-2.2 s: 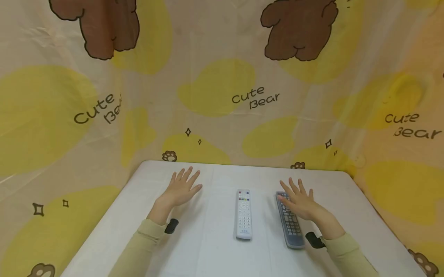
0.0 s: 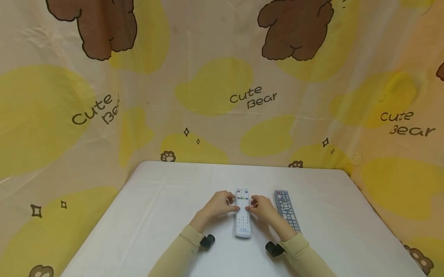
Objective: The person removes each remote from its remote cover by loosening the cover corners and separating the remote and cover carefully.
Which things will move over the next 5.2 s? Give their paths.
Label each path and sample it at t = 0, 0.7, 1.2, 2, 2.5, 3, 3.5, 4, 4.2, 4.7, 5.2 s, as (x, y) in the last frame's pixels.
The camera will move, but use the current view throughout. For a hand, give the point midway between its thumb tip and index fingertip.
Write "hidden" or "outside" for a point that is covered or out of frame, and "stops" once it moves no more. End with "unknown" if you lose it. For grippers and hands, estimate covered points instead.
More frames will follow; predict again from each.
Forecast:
white remote control: (243, 213) (243, 213) (242, 209) (244, 195) (244, 190) (244, 187) (245, 191) (244, 194) (244, 196) (244, 200) (243, 208)
translucent silicone remote cover: (243, 215) (243, 215) (242, 211) (244, 196) (244, 191) (244, 187) (245, 191) (244, 195) (244, 197) (244, 201) (243, 209)
left hand: (235, 205) (235, 205) (235, 202) (237, 192) (237, 188) (236, 186) (236, 189) (235, 191) (235, 192) (235, 194) (235, 201)
right hand: (247, 204) (246, 206) (246, 203) (248, 191) (247, 188) (247, 187) (247, 191) (249, 192) (248, 192) (249, 194) (247, 203)

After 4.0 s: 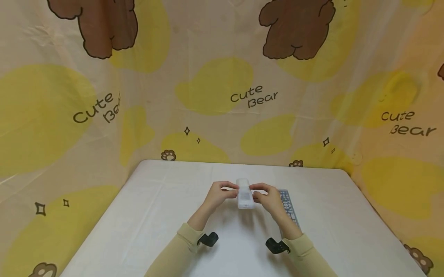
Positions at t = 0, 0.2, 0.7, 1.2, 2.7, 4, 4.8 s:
white remote control: (244, 193) (244, 195) (244, 199) (243, 206) (242, 213) stops
translucent silicone remote cover: (244, 194) (244, 196) (244, 200) (243, 208) (242, 214) stops
left hand: (236, 190) (235, 190) (235, 193) (235, 200) (233, 207) (234, 191) (235, 191)
right hand: (249, 191) (248, 190) (249, 193) (247, 202) (245, 209) stops

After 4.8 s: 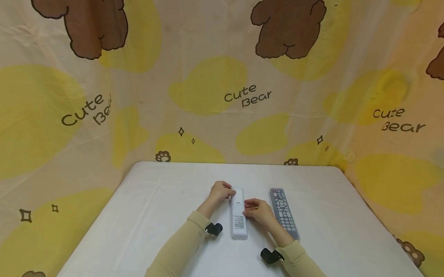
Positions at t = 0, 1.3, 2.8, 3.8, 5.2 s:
left hand: (230, 191) (233, 183) stops
right hand: (242, 209) (244, 193) (243, 179) stops

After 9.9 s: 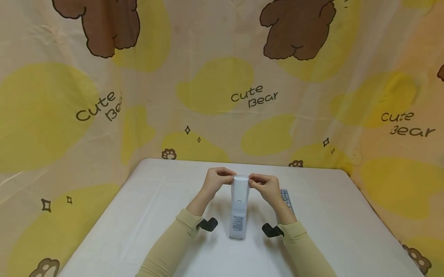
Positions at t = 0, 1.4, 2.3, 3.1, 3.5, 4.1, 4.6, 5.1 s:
white remote control: (239, 206) (239, 203) (239, 200) stops
left hand: (232, 176) (232, 175) (231, 173) (231, 172) (232, 174) (230, 181) (229, 185) (229, 191)
right hand: (247, 180) (247, 177) (245, 176) (247, 176) (248, 177) (248, 182) (247, 188) (247, 193)

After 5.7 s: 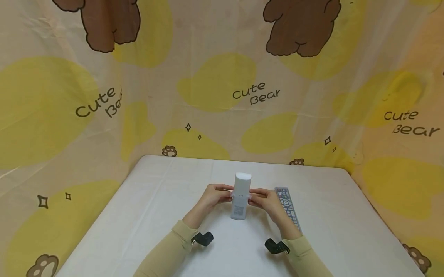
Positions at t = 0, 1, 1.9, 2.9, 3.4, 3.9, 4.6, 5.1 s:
left hand: (230, 192) (230, 194) (230, 197) (229, 200) (229, 201) (229, 202) stops
right hand: (248, 194) (247, 197) (247, 199) (246, 202) (247, 204) (246, 206) stops

